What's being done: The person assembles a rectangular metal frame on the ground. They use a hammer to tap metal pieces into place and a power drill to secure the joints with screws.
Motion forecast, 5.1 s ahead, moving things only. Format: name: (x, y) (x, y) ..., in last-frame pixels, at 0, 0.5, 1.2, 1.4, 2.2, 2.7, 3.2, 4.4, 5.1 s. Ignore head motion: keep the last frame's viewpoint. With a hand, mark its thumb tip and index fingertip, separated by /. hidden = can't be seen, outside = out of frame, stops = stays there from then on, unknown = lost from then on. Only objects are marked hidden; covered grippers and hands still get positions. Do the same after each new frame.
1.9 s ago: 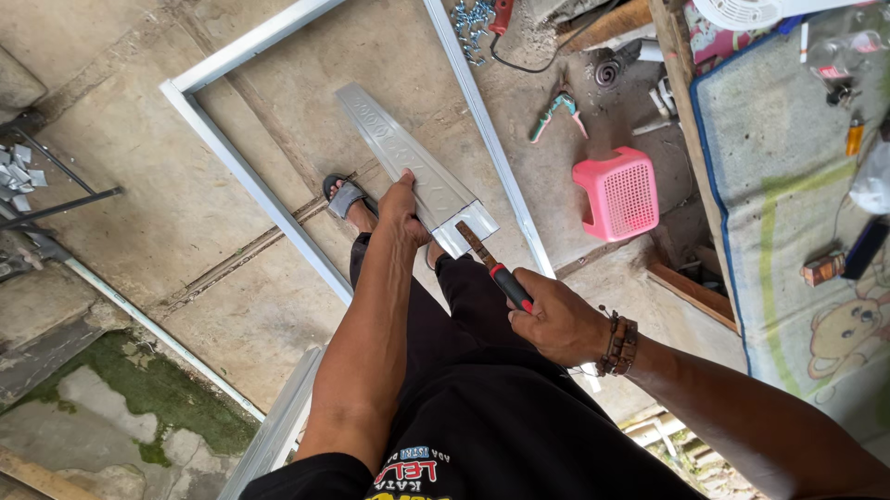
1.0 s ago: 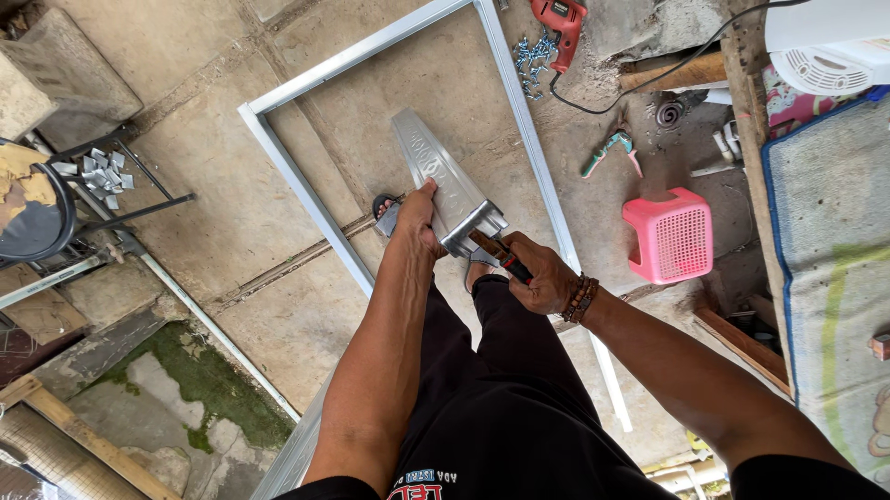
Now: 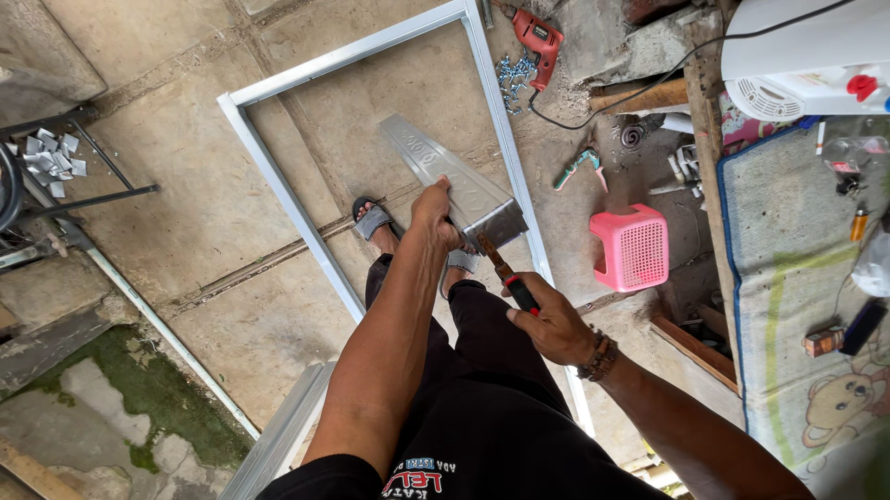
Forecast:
silver metal channel piece: (451, 181) (432, 178) (416, 178) (404, 200) (395, 236) (452, 253) (471, 234) (379, 148) (394, 191)
red and black pliers: (508, 276) (470, 259) (447, 259) (445, 292) (534, 226) (527, 210) hidden (502, 248) (488, 299)
left hand: (445, 177)/(460, 188) (416, 171)/(433, 176) (407, 165)/(422, 176) (418, 169)/(389, 188) (400, 306)/(393, 278) (425, 384)/(398, 298) (551, 342)/(423, 244) (369, 138)/(359, 120) (396, 204)/(390, 186)
right hand: (511, 312)/(507, 286) (462, 281)/(471, 268) (448, 277)/(455, 244) (460, 314)/(456, 276) (526, 199)/(512, 225) (548, 179)/(485, 146) (451, 264)/(452, 191) (501, 284)/(491, 277) (485, 329)/(478, 320)

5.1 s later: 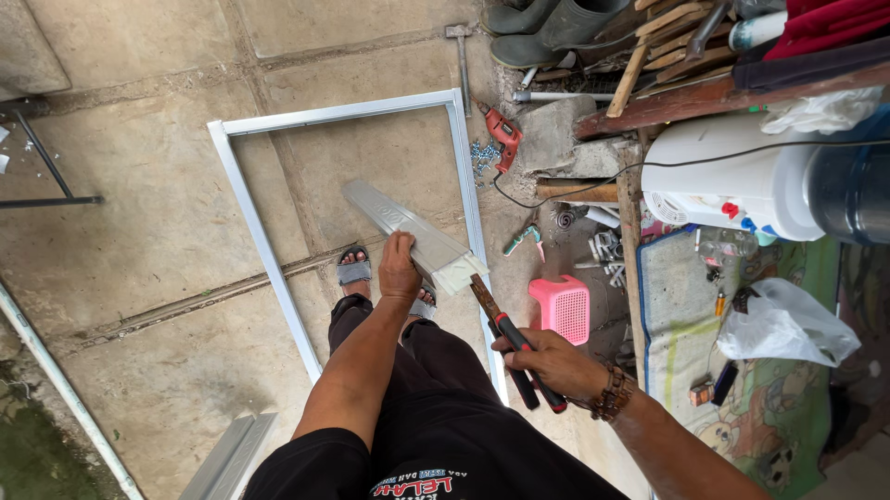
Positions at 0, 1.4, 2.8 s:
silver metal channel piece: (414, 236) (411, 244) (418, 193)
red and black pliers: (508, 333) (473, 322) (486, 221)
left hand: (412, 248)/(413, 232) (442, 244)/(429, 256) (439, 162)/(440, 184)
right hand: (508, 359)/(494, 352) (485, 351)/(488, 347) (505, 253)/(525, 231)

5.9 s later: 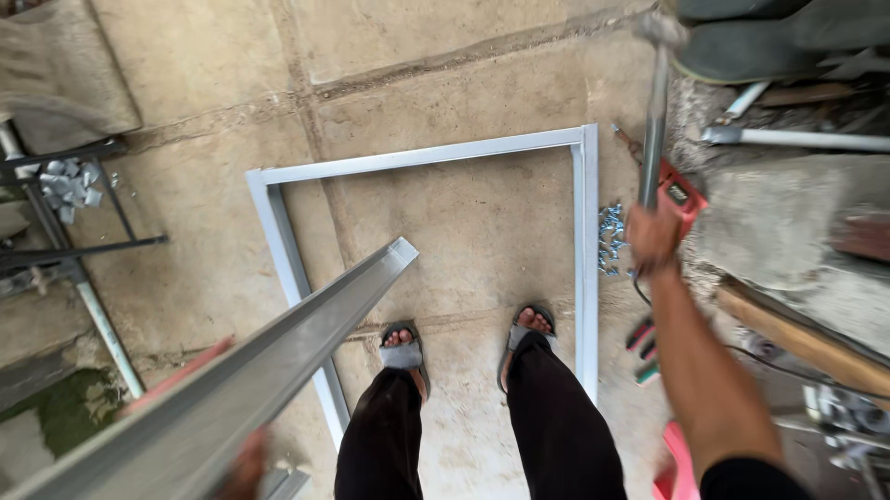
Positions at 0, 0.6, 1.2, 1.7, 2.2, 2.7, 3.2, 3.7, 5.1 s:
silver metal channel piece: (250, 382) (266, 380) (268, 440) (289, 434) (288, 433) (290, 427) (291, 426) (288, 420) (377, 493)
metal hammer: (654, 125) (491, 426) (470, 409) (520, 404) (578, 359) (498, 399) (472, 384) (467, 390) (456, 321)
left hand: (277, 401)/(173, 385) (323, 388)/(229, 360) (338, 446)/(213, 417) (352, 442)/(237, 408) (347, 437)/(238, 409) (348, 435)/(231, 403) (343, 441)/(235, 405) (344, 436)/(226, 402) outside/(316, 446)
right hand: (625, 205)/(630, 199) outside outside outside outside outside outside outside outside

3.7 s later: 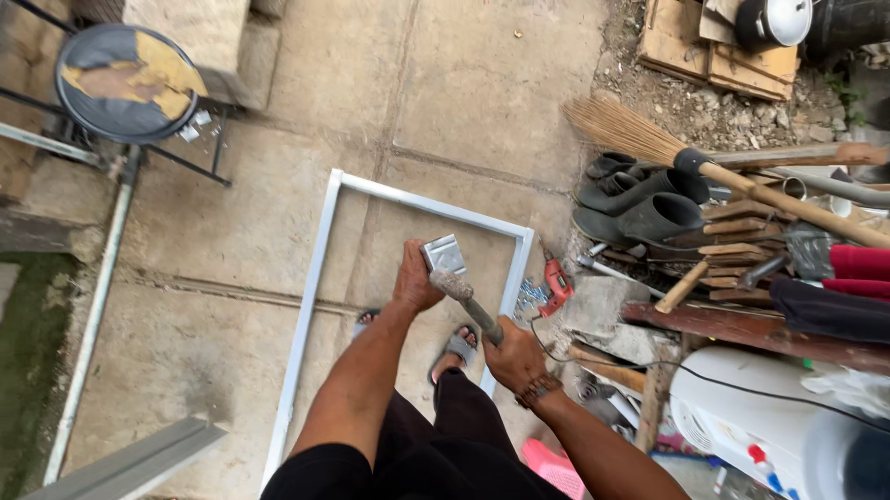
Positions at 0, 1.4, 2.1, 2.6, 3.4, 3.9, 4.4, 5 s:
silver metal channel piece: (441, 258) (459, 305) (420, 284) (511, 189) (573, 226) (467, 272) (472, 259) (471, 268)
metal hammer: (473, 308) (489, 272) (530, 274) (505, 275) (490, 330) (538, 323) (506, 306) (518, 290)
left hand: (455, 277)/(425, 239) (472, 315)/(443, 276) (435, 299)/(424, 303) (405, 365)/(397, 274) (571, 286)/(566, 184) (483, 288)/(459, 246) (488, 280)/(463, 239) (486, 279)/(467, 244)
right hand: (480, 330)/(492, 330) (467, 311)/(484, 307) (502, 285)/(511, 299) (542, 221)/(500, 226) (455, 305)/(468, 287) (522, 340)/(525, 348) (505, 329)/(521, 332) (518, 316)/(531, 318)

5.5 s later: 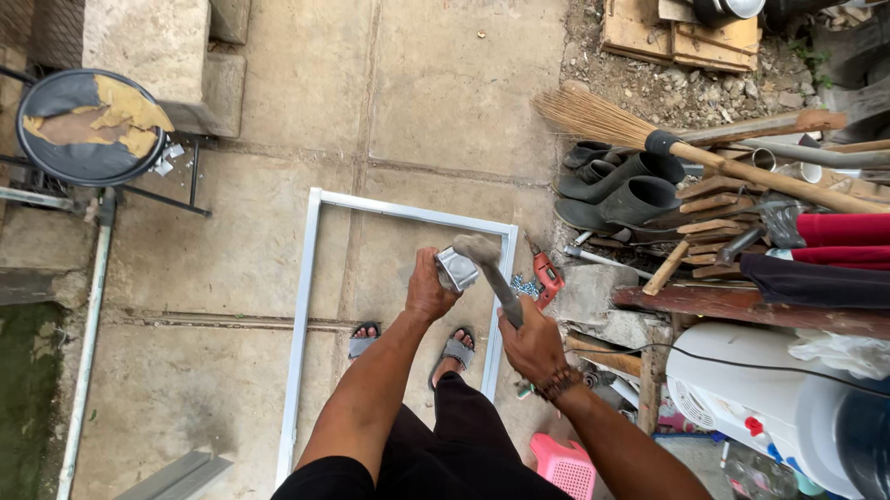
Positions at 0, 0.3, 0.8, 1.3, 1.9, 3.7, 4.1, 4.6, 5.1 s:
silver metal channel piece: (453, 269) (453, 258) (457, 256) (460, 260) (426, 268) (398, 315) (459, 421) outside outside
metal hammer: (496, 282) (484, 302) (490, 303) (491, 300) (512, 322) (505, 364) stops
left hand: (465, 280)/(444, 250) (468, 277)/(446, 247) (472, 274)/(448, 246) (472, 275)/(449, 248) (446, 283)/(419, 253) (364, 361)/(334, 328) (445, 450)/(453, 389) outside/(366, 485) outside/(348, 467)
right hand: (500, 311)/(514, 312) (501, 322)/(510, 316) (508, 329)/(518, 322) (508, 332)/(519, 329) (502, 352)/(514, 357) (504, 367)/(517, 357) (417, 453)/(458, 392) outside/(471, 491) (453, 493)/(447, 483)

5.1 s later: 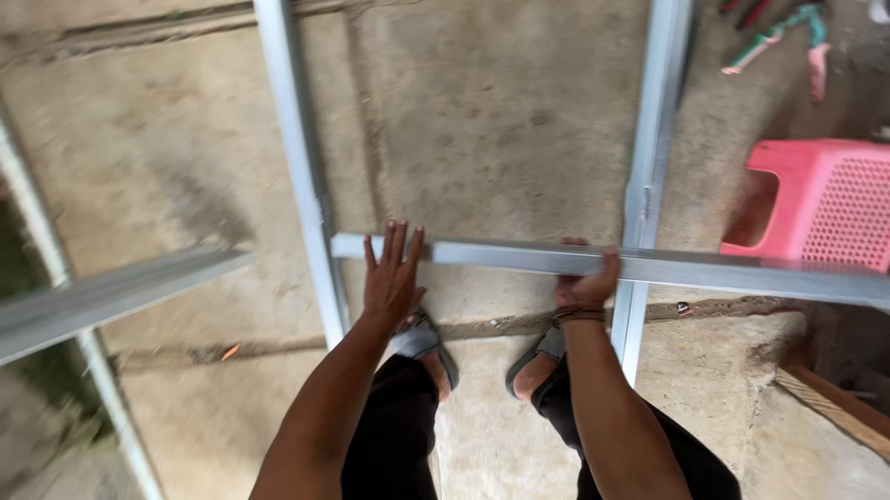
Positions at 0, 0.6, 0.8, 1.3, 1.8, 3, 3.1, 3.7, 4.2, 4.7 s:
silver metal channel piece: (598, 262) (426, 230) (373, 244) (425, 203) (428, 186) (449, 135) stops
left hand: (425, 294)/(416, 229) (306, 301)/(305, 270) (252, 297)/(250, 256) (337, 172)/(344, 165) (353, 163)/(353, 150) (517, 152)/(517, 146) (523, 157)/(531, 147) (566, 176)/(573, 171) stops
right hand: (616, 238)/(598, 231) (541, 259)/(559, 257) (588, 237)/(613, 217) (599, 239)/(596, 226) (593, 203)/(587, 196) (638, 243)/(656, 223) (637, 243)/(656, 223) (636, 233)/(657, 214) (641, 227)/(653, 218) (644, 227)/(657, 226)

